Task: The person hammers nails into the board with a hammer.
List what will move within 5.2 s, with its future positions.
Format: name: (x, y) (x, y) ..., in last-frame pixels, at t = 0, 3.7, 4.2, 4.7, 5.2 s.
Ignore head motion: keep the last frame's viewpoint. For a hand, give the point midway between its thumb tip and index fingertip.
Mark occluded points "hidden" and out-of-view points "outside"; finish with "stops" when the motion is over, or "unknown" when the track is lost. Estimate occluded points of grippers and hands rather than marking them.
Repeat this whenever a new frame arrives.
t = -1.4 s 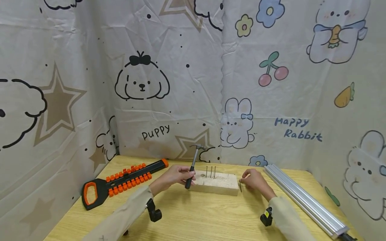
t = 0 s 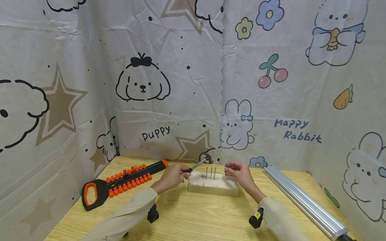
claw hammer with black handle: (194, 167) hidden (203, 165) (202, 157) (202, 169)
right hand: (224, 165) (217, 171) stops

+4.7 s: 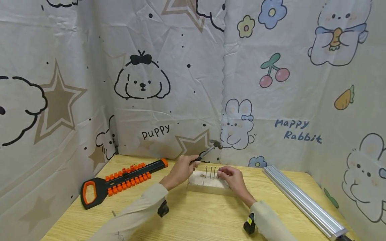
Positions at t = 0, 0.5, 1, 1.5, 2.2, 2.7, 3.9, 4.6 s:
claw hammer with black handle: (201, 156) (202, 169) (203, 165) (202, 163) (201, 156) (202, 170) (188, 166) (181, 176)
left hand: (200, 165) (199, 171) (200, 168) (200, 166) (199, 163) (199, 172) (191, 169) (183, 178)

